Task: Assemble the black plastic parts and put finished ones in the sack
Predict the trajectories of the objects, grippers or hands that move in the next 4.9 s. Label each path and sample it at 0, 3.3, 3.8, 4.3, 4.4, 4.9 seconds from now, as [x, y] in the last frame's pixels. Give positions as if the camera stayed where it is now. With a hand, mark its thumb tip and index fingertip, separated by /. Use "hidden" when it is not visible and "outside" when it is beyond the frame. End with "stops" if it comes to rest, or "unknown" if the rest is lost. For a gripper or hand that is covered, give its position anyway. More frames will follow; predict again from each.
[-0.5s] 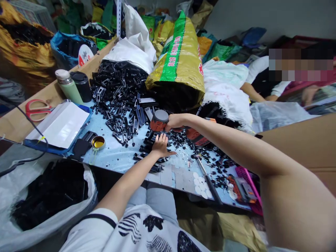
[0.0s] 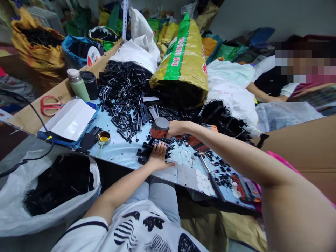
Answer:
orange and grey cordless drill: [173, 131] [198, 163] [228, 172] [251, 178] [255, 179] [254, 179]
left hand: [175, 164]/[165, 146] [160, 165]/[161, 151] [161, 165]/[163, 151] [152, 158]/[150, 153] [147, 158]/[146, 156] [145, 158]/[143, 156]
right hand: [170, 138]/[171, 137] [189, 168]/[189, 166] unknown

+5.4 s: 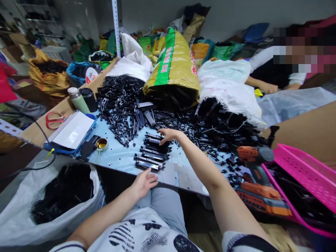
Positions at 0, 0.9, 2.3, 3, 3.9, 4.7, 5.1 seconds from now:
bunch of black plastic assemblies: [153, 152] [117, 178] hidden hidden hidden hidden hidden
black plastic channel housing: hidden hidden [151, 130] [167, 166] [174, 165] [165, 166] [161, 166]
black plastic slotted bracket: hidden hidden [132, 139] [150, 158] [163, 162] hidden hidden
long black plastic arm: hidden hidden hidden hidden hidden [203, 131] [176, 179]
left hand: [151, 167]/[152, 171] [100, 197]/[104, 186] [131, 143]/[132, 141] [154, 160]/[153, 157] [163, 164]/[165, 156] [158, 167]/[162, 162] [163, 170]/[165, 165]
right hand: [160, 143]/[157, 133] [112, 192]/[114, 167] [155, 132]/[151, 131] [163, 169]/[162, 161] [164, 166]/[164, 154] [207, 134]/[202, 134] [176, 181]/[179, 176]

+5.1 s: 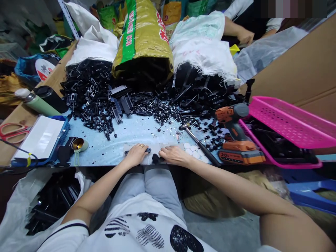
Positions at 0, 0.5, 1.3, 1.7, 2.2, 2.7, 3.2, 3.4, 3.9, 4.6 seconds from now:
black plastic channel housing: [139, 151] [140, 151] [146, 149] [146, 149] [141, 152] [141, 153] [142, 152] [143, 151] [148, 151] [149, 176]
long black plastic arm: [159, 158] [155, 160] [161, 154] [161, 154] [161, 154] [161, 154] [164, 155] [165, 154] [160, 155] [158, 175]
left hand: [147, 153]/[148, 149] [152, 159]/[150, 149] [162, 133]/[162, 130] [134, 142]/[134, 141] [132, 148]/[131, 148] [133, 148]/[132, 148] [133, 150]/[131, 146] [133, 149]/[130, 147] [148, 157]/[148, 148] [138, 180]/[149, 160]
right hand: [159, 161]/[162, 155] [155, 160]/[159, 157] [164, 133]/[165, 132] [161, 136]/[160, 136] [157, 149]/[156, 151] [156, 150]/[155, 147] [157, 154]/[154, 150] [158, 159]/[154, 149] [161, 157]/[167, 150] [153, 156]/[144, 148]

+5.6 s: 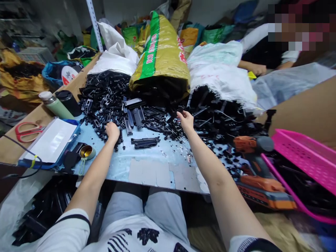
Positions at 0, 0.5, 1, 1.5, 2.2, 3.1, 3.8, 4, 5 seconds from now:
black plastic channel housing: [177, 112] [170, 150] [164, 163] [162, 170] [156, 163] [148, 170] [146, 168] [144, 169] [159, 165]
black plastic slotted bracket: hidden [141, 163] [145, 167] [151, 166] [151, 162] hidden hidden hidden [149, 172]
long black plastic arm: hidden hidden hidden hidden hidden [189, 143] [165, 178] [162, 177] [172, 171]
right hand: [178, 112]/[180, 112] [169, 153]/[168, 150] [163, 170]/[161, 162] [162, 168]/[157, 156] [156, 168]/[154, 155] [193, 144]/[201, 136] [167, 183]/[171, 179] [167, 180]/[171, 177] [183, 140]/[184, 137]

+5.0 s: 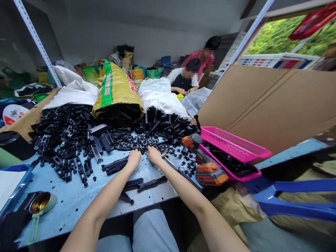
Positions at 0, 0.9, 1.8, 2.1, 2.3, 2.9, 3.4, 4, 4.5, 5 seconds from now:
black plastic channel housing: [133, 183] [129, 182] [129, 183] [130, 183] [129, 182] [134, 183] [135, 184] [137, 184] [134, 228] [134, 196]
long black plastic arm: [152, 183] [152, 183] [152, 183] [152, 183] [152, 183] [150, 182] [148, 184] [147, 187] [150, 229] hidden
left hand: [139, 154]/[139, 155] [112, 180]/[113, 184] [120, 179]/[117, 186] [119, 177]/[116, 183] [118, 178]/[117, 184] [140, 192]/[134, 179] [141, 191]/[137, 181] [137, 192]/[134, 182] [125, 220]/[121, 224] [132, 214]/[129, 185]
right hand: [148, 152]/[149, 149] [140, 175]/[142, 177] [139, 181]/[139, 181] [142, 181]/[138, 178] [144, 181]/[139, 177] [143, 189]/[140, 177] [146, 188]/[140, 179] [147, 190]/[151, 181] [149, 238]/[153, 217] [122, 172]/[119, 167]

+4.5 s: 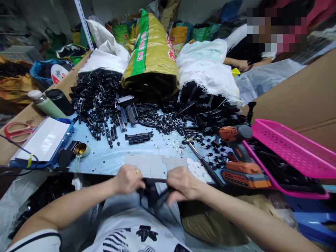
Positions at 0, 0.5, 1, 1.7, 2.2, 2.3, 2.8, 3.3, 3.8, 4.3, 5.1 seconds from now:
black plastic channel housing: [150, 191] [153, 168] [140, 142] stops
black plastic channel housing: hidden hidden [167, 102] [157, 154] [153, 156] [155, 159] [151, 154] [148, 157] [145, 159] [139, 161] [140, 161]
black plastic slotted bracket: hidden hidden hidden [115, 130] [144, 156] [144, 156] [146, 153] [140, 151] hidden hidden hidden
long black plastic arm: hidden hidden hidden hidden hidden hidden hidden hidden [193, 103] [157, 170] [157, 165]
left hand: [146, 184]/[140, 185] [152, 182]/[152, 158] [135, 133]/[131, 127] [120, 133]/[118, 130] [146, 156]/[146, 147] [147, 156]/[147, 148] [147, 153]/[149, 145] [140, 152]/[140, 143] [145, 159]/[153, 156] [152, 166]/[152, 158] [156, 166]/[154, 154]
right hand: [167, 204]/[171, 190] [147, 145]/[144, 140] [163, 107]/[166, 105] [162, 160]/[161, 150] [150, 159]/[150, 145] [153, 158]/[151, 145] [152, 158]/[152, 144] [153, 143]/[151, 135] [187, 104]/[190, 105] [159, 173]/[163, 170] [159, 165]/[162, 163]

